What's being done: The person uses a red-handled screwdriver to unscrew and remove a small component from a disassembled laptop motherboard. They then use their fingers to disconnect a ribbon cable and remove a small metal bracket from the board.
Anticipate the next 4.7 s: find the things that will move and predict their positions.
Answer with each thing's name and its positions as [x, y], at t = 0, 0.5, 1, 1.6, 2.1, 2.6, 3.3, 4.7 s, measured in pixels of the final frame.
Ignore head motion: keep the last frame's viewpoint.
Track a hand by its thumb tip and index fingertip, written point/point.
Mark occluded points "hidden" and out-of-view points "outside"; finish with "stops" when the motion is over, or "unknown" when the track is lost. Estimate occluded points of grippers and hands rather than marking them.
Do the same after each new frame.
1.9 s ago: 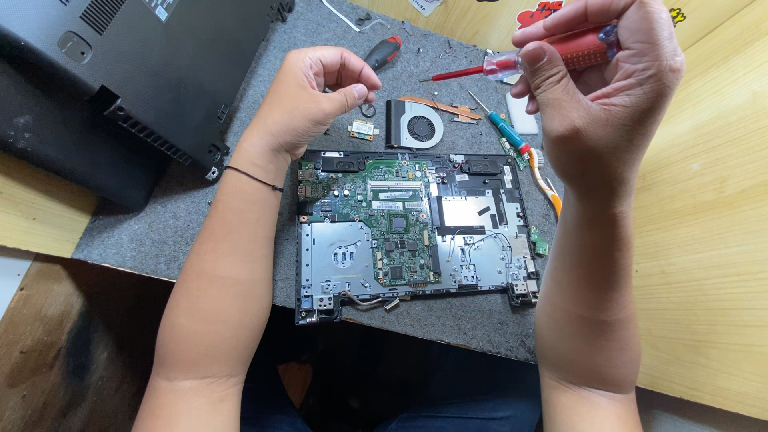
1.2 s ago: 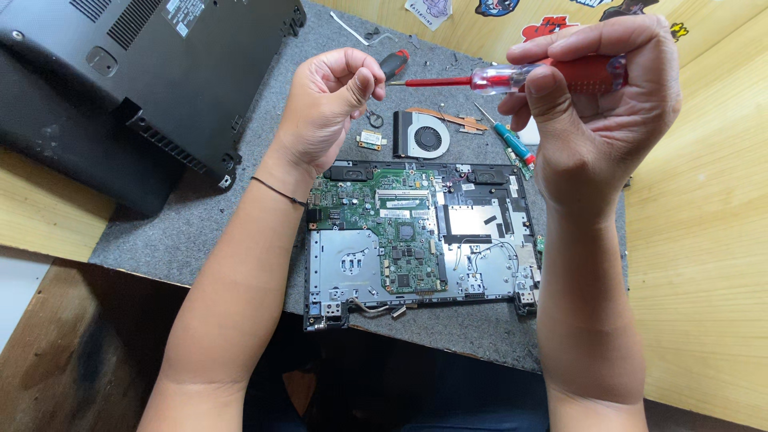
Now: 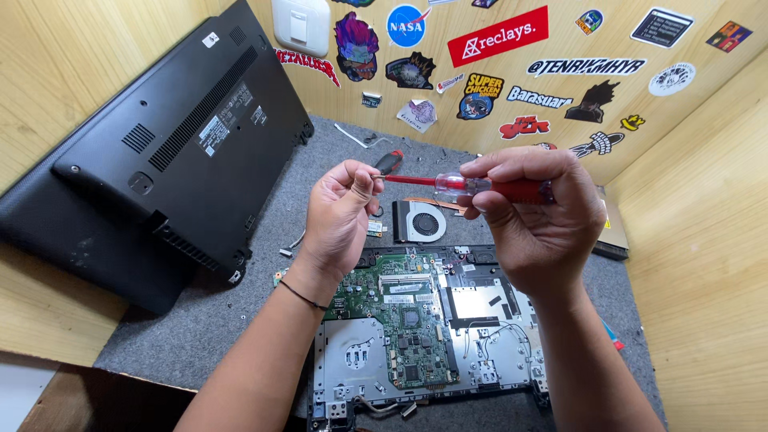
red screwdriver with clear collar: [468, 186] [475, 181] [468, 215] [460, 219] [453, 219] [437, 236] [442, 235] [447, 234]
tiny screw: [376, 176] [384, 180] [439, 256] [434, 261] hidden hidden hidden hidden
left hand: [367, 172]/[376, 177] [365, 166]/[384, 163] [421, 255]/[419, 255] [424, 257]/[425, 255] [457, 241]/[451, 233] [439, 231]/[438, 229] [434, 232]/[437, 221] [327, 228]/[336, 234]
right hand: [477, 194]/[501, 177] [485, 177]/[511, 167] [456, 198]/[458, 194] [452, 202]/[452, 196] [449, 215]/[455, 202] [426, 220]/[423, 207] [477, 237]/[424, 223] [457, 222]/[452, 218]

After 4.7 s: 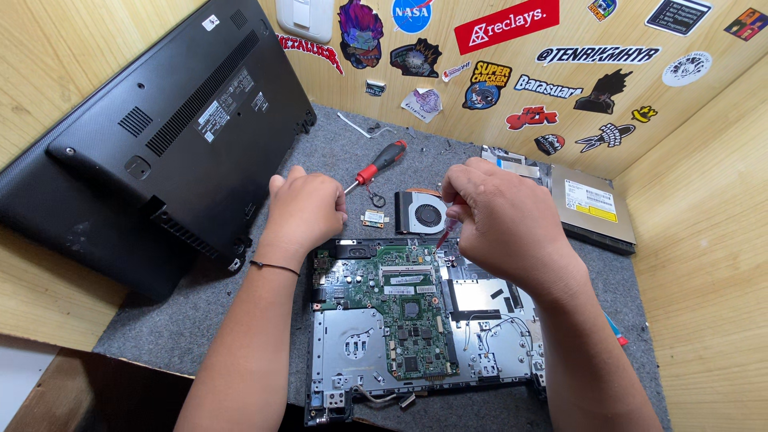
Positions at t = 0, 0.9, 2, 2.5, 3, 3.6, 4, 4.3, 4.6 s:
red screwdriver with clear collar: [451, 223] [479, 167] [490, 164] [492, 166] [494, 171] [502, 170] [482, 231] [478, 251] [479, 250]
tiny screw: hidden hidden [390, 185] [391, 188] [398, 194] [411, 196] [441, 278] [439, 292] [437, 289]
left hand: [330, 217]/[339, 224] [371, 179]/[360, 174] [392, 188]/[378, 177] [393, 189]/[378, 177] [400, 196]/[387, 184] [398, 195]/[406, 182] [423, 247]/[422, 242] [433, 284]/[431, 272] [435, 288]/[433, 277]
right hand: [461, 211]/[456, 207] [475, 161]/[502, 131] [511, 154]/[547, 135] [513, 154]/[550, 136] [511, 170]/[545, 141] [518, 167]/[551, 136] [480, 222]/[484, 188] [479, 239]/[479, 216] [483, 239]/[485, 215]

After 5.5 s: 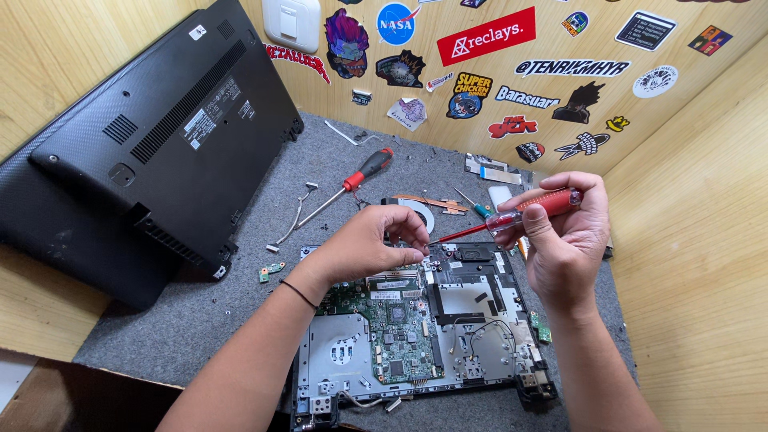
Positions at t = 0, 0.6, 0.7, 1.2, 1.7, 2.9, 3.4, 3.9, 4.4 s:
red screwdriver with clear collar: [506, 220] [506, 220] [507, 220] [504, 226] [467, 255] [447, 269] [441, 264] [440, 275] [440, 284]
tiny screw: [426, 246] [425, 244] [425, 244] [428, 253] [427, 296] hidden hidden hidden hidden
left hand: [424, 262]/[429, 245] [422, 251]/[426, 240] [422, 251]/[426, 240] [420, 266]/[428, 253] [413, 265]/[418, 262] [444, 294]/[441, 270] [447, 304]/[457, 269] [443, 303]/[448, 275] [437, 285]/[436, 275]
right hand: [536, 201]/[551, 185] [536, 203]/[552, 186] [535, 204]/[551, 187] [531, 209]/[547, 188] [469, 241]/[474, 218] [463, 260]/[446, 266] [452, 260]/[444, 259] [445, 275]/[443, 277] [459, 270]/[435, 280]

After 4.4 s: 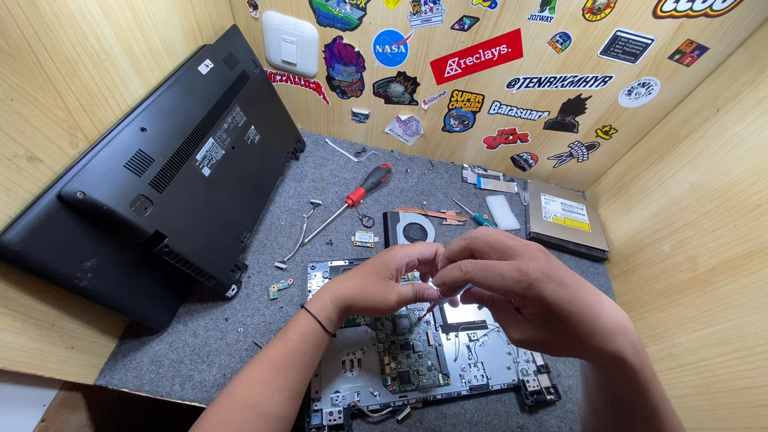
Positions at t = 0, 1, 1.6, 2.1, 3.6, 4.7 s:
red screwdriver with clear collar: [442, 296] [445, 280] [441, 293] [453, 286] [461, 245] [483, 229]
left hand: [439, 297]/[438, 287] [450, 305]/[448, 281] [451, 315]/[455, 293] [371, 212]/[377, 210] [325, 241]/[335, 243] [392, 230]/[391, 227]
right hand: [459, 285]/[437, 295] [462, 273]/[472, 281] [460, 288]/[448, 302] [466, 259]/[467, 278] [454, 251]/[465, 209] [486, 231]/[546, 210]

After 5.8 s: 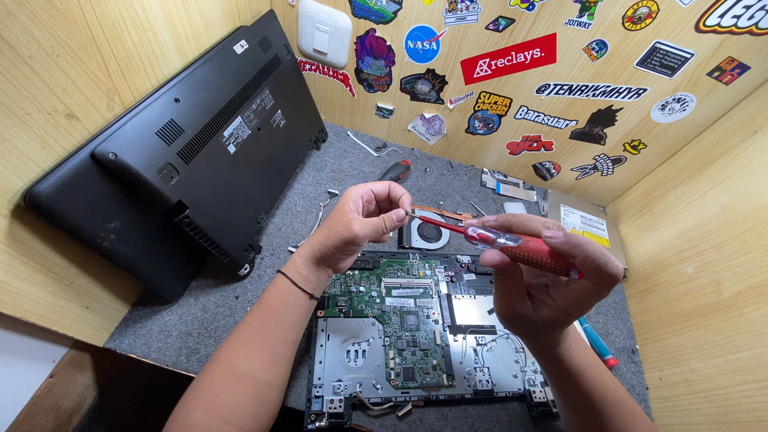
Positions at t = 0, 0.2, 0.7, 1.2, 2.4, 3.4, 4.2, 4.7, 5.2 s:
red screwdriver with clear collar: [498, 240] [501, 233] [483, 233] [469, 245] [510, 221] [525, 228] [502, 243] [421, 271] [408, 280]
tiny screw: [409, 214] [410, 214] [409, 247] [426, 293] [419, 250] [431, 227] [424, 223] [380, 304] [370, 313]
left hand: [408, 217]/[407, 215] [410, 217]/[407, 214] [401, 231]/[415, 218] [402, 271]/[409, 269] [414, 251]/[427, 236] [421, 230]/[427, 231] [422, 227]/[430, 224] [401, 226]/[419, 211] [408, 228]/[424, 216]
right hand: [483, 254]/[553, 249] [493, 248]/[558, 236] [477, 236]/[522, 207] [463, 242]/[481, 199] [526, 205]/[566, 178] [526, 227]/[589, 209] [499, 256]/[562, 243] [418, 273]/[434, 225] [404, 284]/[419, 242]

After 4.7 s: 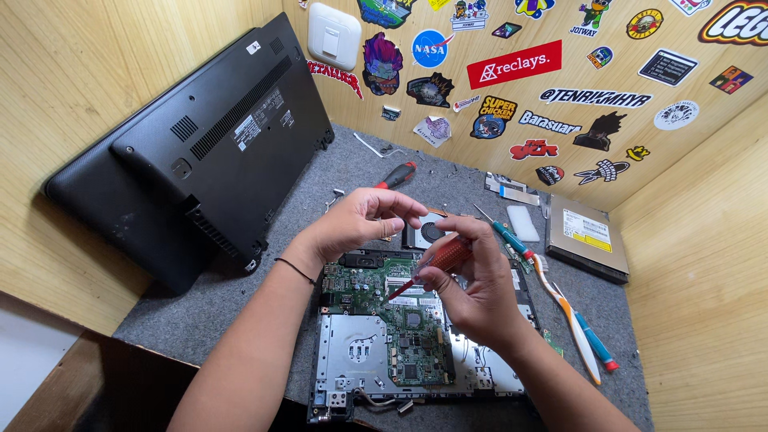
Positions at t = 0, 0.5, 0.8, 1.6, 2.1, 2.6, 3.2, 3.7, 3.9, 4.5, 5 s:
red screwdriver with clear collar: [427, 270] [414, 278] [411, 282] [422, 269] [526, 212] [524, 218] [519, 231] [515, 224] [445, 260] [410, 278] [410, 279]
tiny screw: [386, 301] [376, 309] [369, 312] [374, 299] [433, 217] [433, 219] [432, 223] [424, 226] [389, 290] [368, 312] [367, 311]
left hand: [408, 226]/[426, 211] [415, 227]/[430, 216] [415, 233]/[431, 223] [404, 248]/[417, 249] [424, 225]/[437, 213] [426, 226]/[429, 216] [432, 229]/[429, 221] [420, 243]/[427, 210] [402, 222]/[411, 197] [411, 230]/[422, 214] [412, 232]/[422, 219]
right hand: [424, 271]/[441, 225] [410, 282]/[426, 241] [405, 289]/[419, 249] [418, 275]/[438, 233] [542, 201]/[591, 185] [538, 210]/[590, 195] [517, 233]/[584, 215] [518, 220]/[575, 204] [438, 261]/[469, 214] [404, 281]/[421, 241] [404, 284]/[421, 244]

